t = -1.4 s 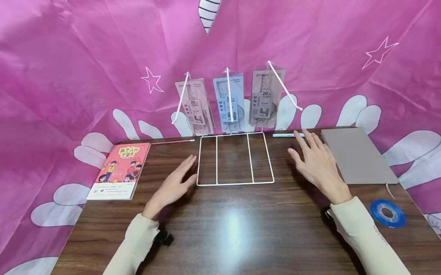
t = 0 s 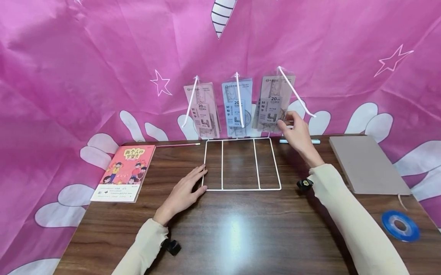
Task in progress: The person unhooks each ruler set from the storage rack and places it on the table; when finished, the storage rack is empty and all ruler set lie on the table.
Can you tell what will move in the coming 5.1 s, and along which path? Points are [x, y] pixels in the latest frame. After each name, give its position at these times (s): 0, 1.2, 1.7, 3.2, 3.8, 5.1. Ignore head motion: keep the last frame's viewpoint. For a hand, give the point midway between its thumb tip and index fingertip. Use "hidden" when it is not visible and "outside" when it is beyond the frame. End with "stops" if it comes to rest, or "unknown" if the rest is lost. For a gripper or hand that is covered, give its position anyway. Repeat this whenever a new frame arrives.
pink ruler set: [274, 104] [278, 116] [282, 125] [299, 153] [306, 160] [328, 165]
right hand: [287, 118] [289, 130] [294, 140] [314, 170] [321, 178] [346, 178]

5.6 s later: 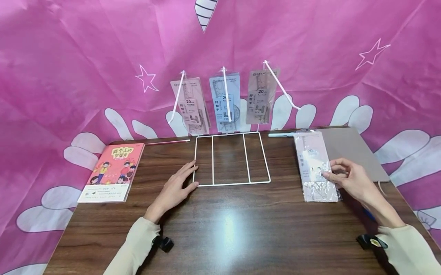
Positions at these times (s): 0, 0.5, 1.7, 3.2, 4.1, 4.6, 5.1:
pink ruler set: [315, 166] [315, 169] [307, 178] stops
pink ruler set: [261, 97] [261, 97] [261, 97] [252, 96] [257, 107] [263, 118] [268, 128]
right hand: [333, 173] [332, 171] [318, 150] [267, 104] [274, 117] [280, 132] [287, 142]

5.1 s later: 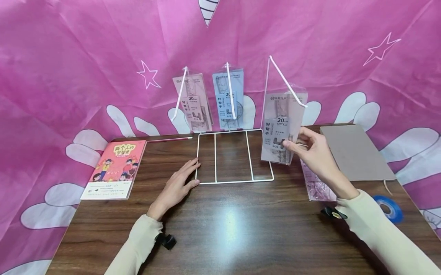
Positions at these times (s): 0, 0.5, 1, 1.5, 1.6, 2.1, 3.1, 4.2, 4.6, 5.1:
pink ruler set: [283, 127] [292, 142] [301, 151] [313, 153] [314, 155] [304, 157] [291, 169] [288, 171] [282, 178] [282, 178]
right hand: [291, 140] [305, 152] [315, 165] [326, 169] [327, 169] [319, 168] [306, 172] [302, 167] [283, 160] [262, 139]

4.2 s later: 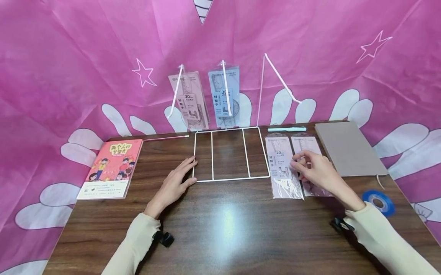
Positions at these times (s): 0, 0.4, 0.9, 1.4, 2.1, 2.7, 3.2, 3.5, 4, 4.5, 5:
pink ruler set: [283, 167] [272, 171] stops
blue ruler set: [225, 97] [225, 97] [225, 97] [225, 97] [224, 100] [226, 107] [229, 117] [230, 122] [231, 133] [235, 144] [238, 149]
right hand: [298, 163] [279, 157] [258, 136] [243, 110] [233, 100] [239, 108] [241, 118] [243, 124] [245, 134] [250, 144] [254, 152]

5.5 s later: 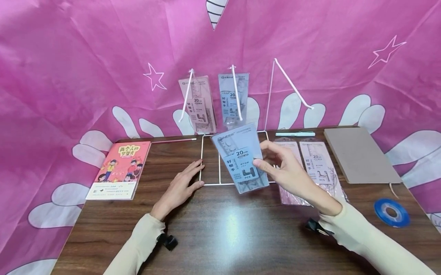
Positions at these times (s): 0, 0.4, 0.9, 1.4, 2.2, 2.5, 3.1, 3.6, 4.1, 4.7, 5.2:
blue ruler set: [242, 159] [227, 180] [221, 199] [221, 212] stops
blue ruler set: [234, 100] [234, 100] [234, 100] [234, 100] [234, 100] [234, 100] [234, 100] [233, 100] [233, 101] [234, 104] [236, 111]
right hand: [258, 161] [238, 177] [225, 193] [221, 205] [219, 199] [224, 172] [246, 126] [246, 114] [240, 114] [240, 116] [242, 124]

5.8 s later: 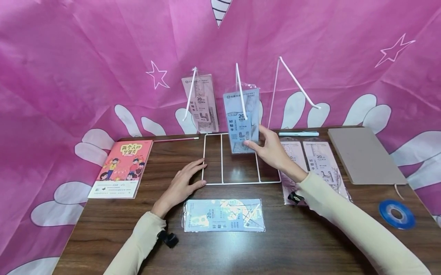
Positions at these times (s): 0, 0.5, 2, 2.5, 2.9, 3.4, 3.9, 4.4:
blue ruler set: [243, 121] [245, 132] [258, 157] [271, 168] [282, 179] [296, 197] [310, 220] [315, 221]
right hand: [249, 136] [252, 147] [269, 173] [291, 181] [302, 191] [315, 205] [329, 221] [331, 217]

